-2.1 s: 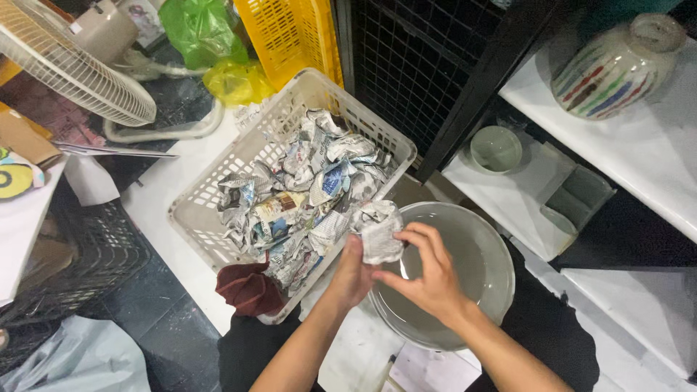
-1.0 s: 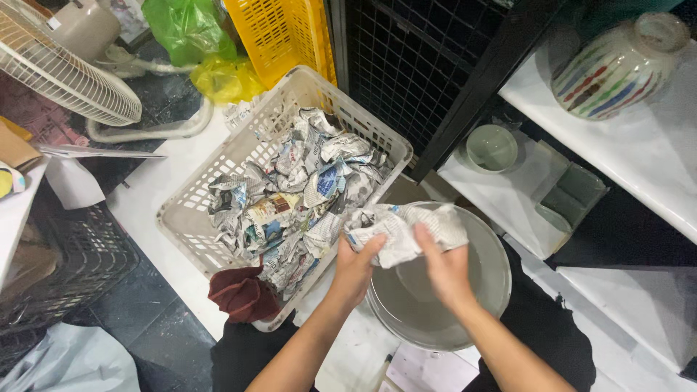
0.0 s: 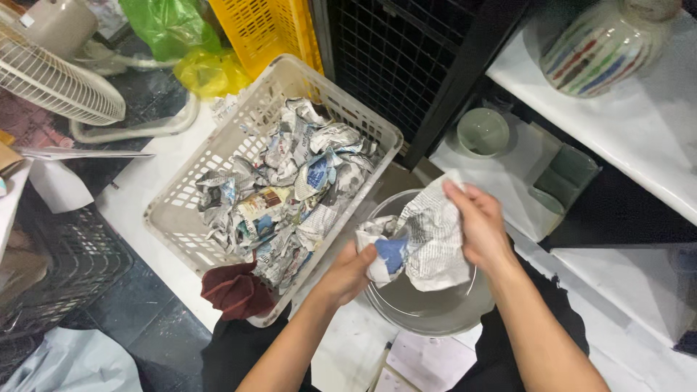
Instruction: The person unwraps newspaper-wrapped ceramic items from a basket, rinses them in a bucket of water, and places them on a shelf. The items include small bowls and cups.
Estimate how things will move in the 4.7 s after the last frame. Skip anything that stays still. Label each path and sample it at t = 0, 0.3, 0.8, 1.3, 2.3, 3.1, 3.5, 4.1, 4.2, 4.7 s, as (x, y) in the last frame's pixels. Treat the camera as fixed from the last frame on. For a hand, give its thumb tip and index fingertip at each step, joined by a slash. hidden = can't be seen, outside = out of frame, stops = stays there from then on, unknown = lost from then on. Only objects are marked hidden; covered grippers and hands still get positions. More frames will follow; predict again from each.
blue cup with white motif: (388, 255) (374, 240) (380, 235) (386, 240) (374, 244) (399, 230) (408, 222) (470, 196) (493, 187) (469, 195)
newspaper sheet with blue lettering: (427, 240) (400, 239) (385, 215) (396, 226) (393, 237) (382, 208) (379, 208) (361, 201) (341, 182) (386, 211)
left hand: (372, 244)/(382, 227) (345, 233)/(381, 224) (363, 234)/(368, 213) (359, 229)/(375, 213) (348, 231)/(381, 225) (372, 232)/(382, 211) (376, 229)/(387, 217) (342, 224)/(348, 203) (316, 221)/(327, 201) (381, 228)/(388, 213)
right hand: (451, 190)/(444, 193) (409, 211)/(398, 214) (398, 236)/(407, 209) (390, 242)/(406, 195) (418, 201)/(414, 201) (397, 259)/(413, 225) (399, 250)/(419, 230) (444, 226)/(476, 215) (464, 214)/(499, 207) (436, 218)/(466, 218)

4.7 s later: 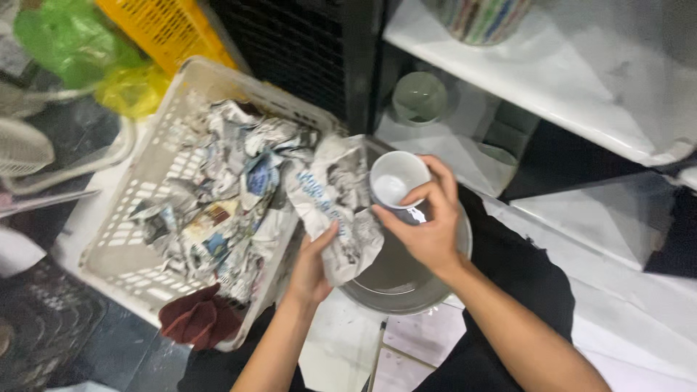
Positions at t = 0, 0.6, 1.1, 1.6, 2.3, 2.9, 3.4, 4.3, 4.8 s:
blue cup with white motif: (399, 181) (465, 140) (462, 142) (461, 136) (460, 127) (474, 89) stops
newspaper sheet with blue lettering: (335, 207) (322, 210) (321, 212) (318, 217) (310, 213) (312, 181) (296, 213) (301, 253) (286, 244)
left hand: (332, 226)/(340, 208) (302, 230)/(310, 212) (299, 236)/(304, 217) (299, 241)/(302, 222) (303, 238)/(305, 217) (279, 251)/(310, 222) (278, 234)/(285, 217) (286, 255)/(273, 218) (265, 277)/(284, 241)
right hand: (379, 208)/(407, 203) (451, 140)/(476, 144) (448, 134)/(477, 118) (447, 120)/(469, 108) (447, 114)/(468, 99) (356, 192)/(356, 173) (349, 219)/(349, 179) (382, 214)/(357, 221) (355, 224)/(354, 228)

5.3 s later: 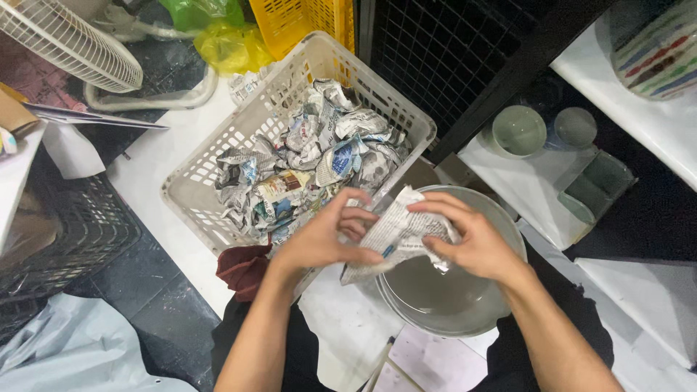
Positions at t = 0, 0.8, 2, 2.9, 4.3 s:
newspaper sheet with blue lettering: (399, 234) (369, 216) (219, 201) (230, 209) (230, 209)
newspaper sheet with light blue panel: hidden hidden hidden (369, 189) (389, 197)
left hand: (372, 262)/(370, 204) (325, 209)/(340, 198) (258, 216)/(234, 198) (350, 172)/(366, 165) (354, 179)/(362, 165)
right hand: (425, 247)/(411, 210) (387, 216)/(386, 192) (303, 141)/(305, 141) (372, 224)/(364, 202) (412, 222)/(412, 190)

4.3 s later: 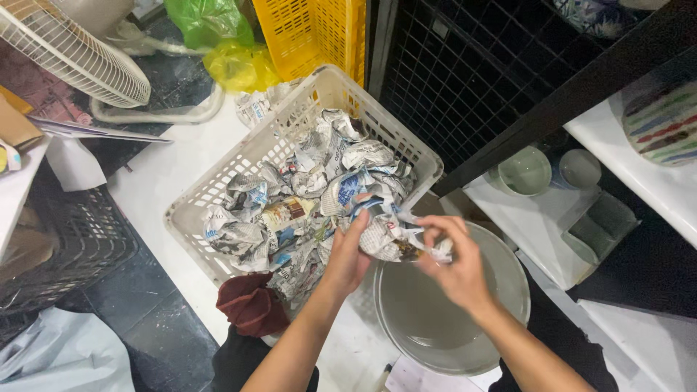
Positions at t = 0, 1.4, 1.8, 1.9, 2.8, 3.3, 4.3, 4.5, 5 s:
blue and white checkered cup: (383, 223) (401, 235) (411, 243) (416, 239) (440, 259) (438, 266) (467, 328) (426, 287) (425, 259)
newspaper sheet with light blue panel: (396, 233) (386, 268) (400, 284) (399, 279) (395, 249) (387, 229) (397, 233) (399, 230) (386, 221)
left hand: (362, 213)/(370, 198) (386, 248)/(389, 202) (375, 275)/(401, 203) (371, 275)/(394, 205) (376, 243)/(381, 222) (343, 256)/(355, 229) (381, 236)/(369, 229) (385, 243)/(380, 214) (374, 253)/(365, 205)
right hand: (418, 261)/(420, 229) (411, 244)/(422, 220) (419, 233)/(426, 220) (426, 229)/(428, 223) (437, 248)/(424, 244) (442, 245)/(435, 233) (457, 304)/(435, 301) (422, 269)/(412, 256) (420, 240)/(410, 237)

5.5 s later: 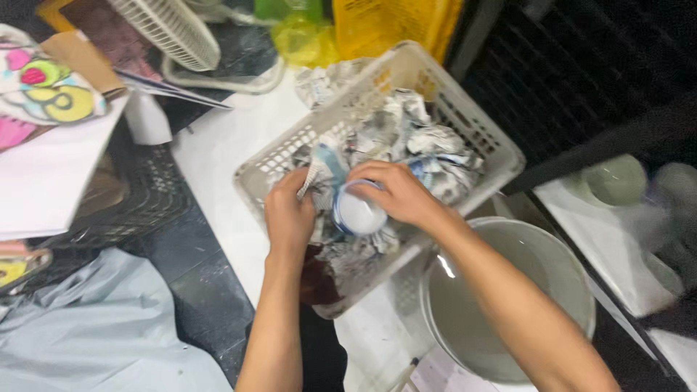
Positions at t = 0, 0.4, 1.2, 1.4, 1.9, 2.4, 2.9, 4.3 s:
blue and white checkered cup: (360, 208) (313, 211) (481, 213) (597, 224) (653, 244) (622, 243) (630, 226) (630, 226)
newspaper sheet with light blue panel: (326, 174) (287, 193) (284, 185) (285, 192) (279, 197) stops
left hand: (306, 190)/(312, 166) (288, 212)/(296, 205) (309, 199)/(282, 180) (341, 189)/(332, 166) (479, 277)/(498, 269) (470, 291)/(488, 284) (474, 297)/(493, 288) (353, 213)/(333, 185)
right hand: (353, 190)/(349, 185) (307, 207)/(313, 202) (464, 197)/(460, 192) (568, 216)/(557, 206) (615, 249)/(625, 245) (601, 238)/(597, 243) (607, 231)/(594, 229) (350, 171)/(350, 154)

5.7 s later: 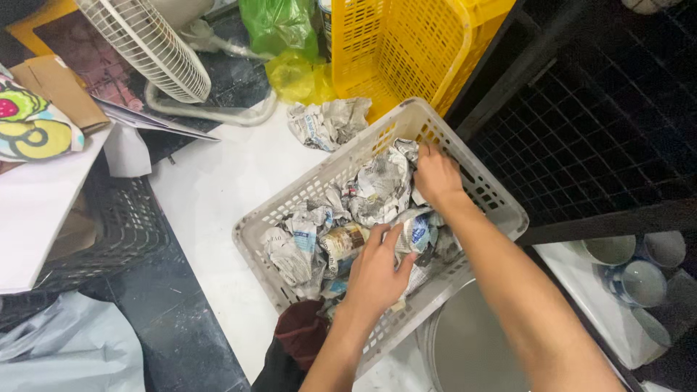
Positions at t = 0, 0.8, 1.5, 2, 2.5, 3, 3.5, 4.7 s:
crumpled newspaper with blue headline: (416, 163) (447, 250) (490, 320) (502, 349) (489, 312) (485, 315) (476, 308) (504, 326)
cream ceramic dish: hidden (444, 252) (484, 325) (495, 349) (483, 312) (481, 313) (463, 299) (472, 294)
left hand: (413, 255)/(398, 223) (408, 224)/(409, 202) (478, 323)/(478, 294) (499, 359)/(501, 284) (485, 311)/(478, 270) (482, 289)/(471, 271) (464, 271)/(453, 257) (465, 275)/(447, 258)
right hand: (421, 171)/(426, 150) (468, 261)/(458, 246) (515, 313)/(507, 286) (498, 291)/(490, 275) (488, 323)/(500, 302) (489, 352)/(486, 346) (485, 384)/(500, 359) (525, 295)/(532, 285)

